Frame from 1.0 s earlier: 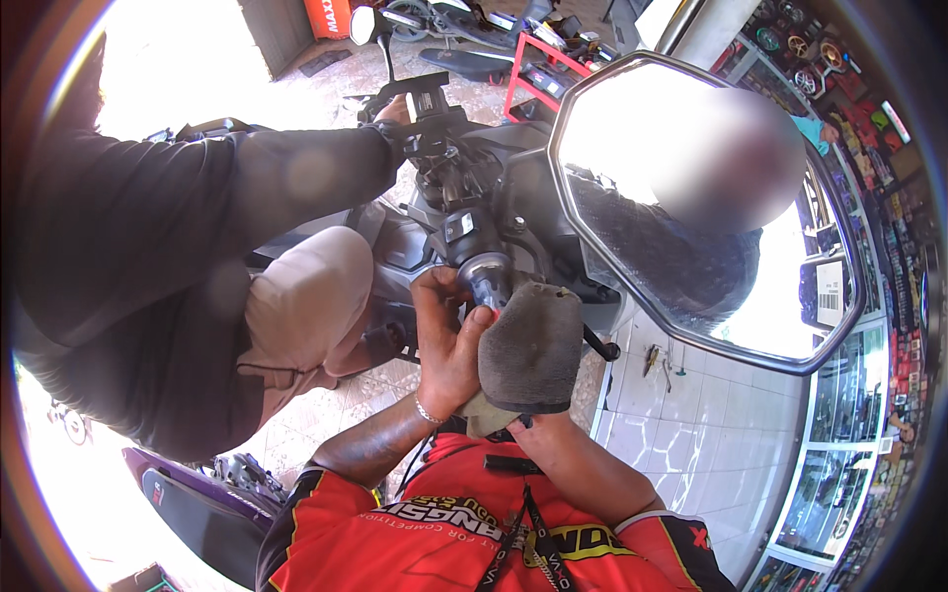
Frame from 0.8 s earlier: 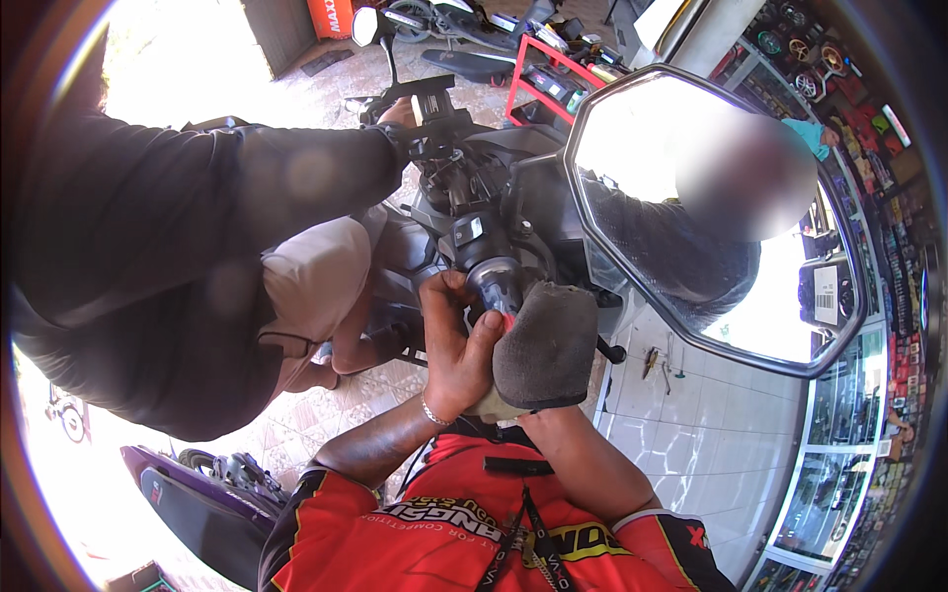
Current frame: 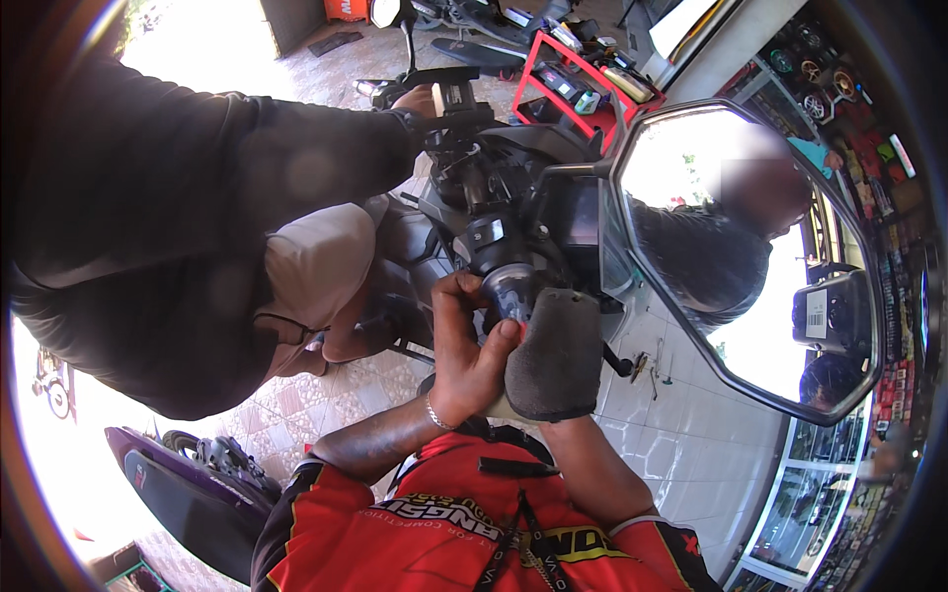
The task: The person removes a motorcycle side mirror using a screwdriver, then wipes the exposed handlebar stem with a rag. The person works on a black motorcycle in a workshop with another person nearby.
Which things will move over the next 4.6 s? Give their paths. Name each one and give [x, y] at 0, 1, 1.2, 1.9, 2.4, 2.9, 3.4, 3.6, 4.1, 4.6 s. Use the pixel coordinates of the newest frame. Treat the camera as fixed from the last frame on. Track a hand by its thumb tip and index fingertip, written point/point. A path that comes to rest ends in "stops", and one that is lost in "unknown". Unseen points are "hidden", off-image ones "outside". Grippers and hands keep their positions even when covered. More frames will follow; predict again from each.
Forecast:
grey rag: [554, 357] [510, 326] [506, 329] [497, 330] [495, 317] [515, 331] [517, 309] [514, 315] [515, 323] [511, 312]
left hand: [513, 323]/[473, 281] [517, 318]/[475, 283] [516, 311]/[475, 281] [526, 314]/[485, 270] [520, 301]/[478, 267] [516, 306]/[474, 276] [510, 301]/[470, 278] [507, 300]/[471, 278] [515, 303]/[471, 274] [500, 293]/[474, 270]
right hand: [513, 326]/[537, 305] [502, 316]/[493, 278] [496, 307]/[486, 288] [478, 312]/[476, 286] [483, 294]/[474, 277] [530, 282]/[518, 266] [530, 300]/[515, 264] [529, 302]/[513, 270] [529, 293]/[515, 257] [522, 299]/[502, 265]

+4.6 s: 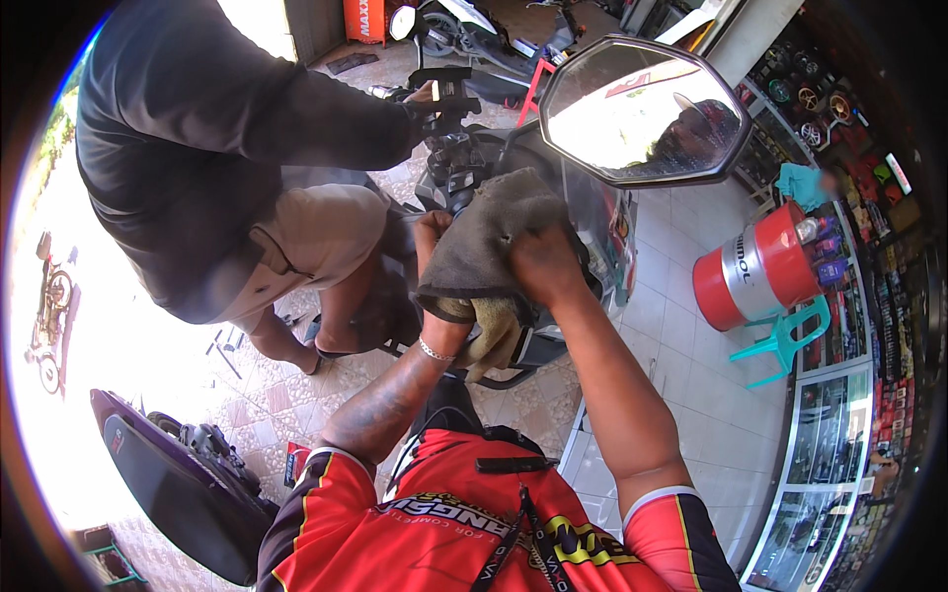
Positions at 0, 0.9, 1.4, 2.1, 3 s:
grey rag: [483, 252] [487, 254] [478, 257] [497, 258] [602, 293]
right hand: [492, 239]/[477, 210] [498, 233]/[484, 206] [488, 247]/[478, 219] [503, 249]/[497, 225] [698, 328]/[652, 258]

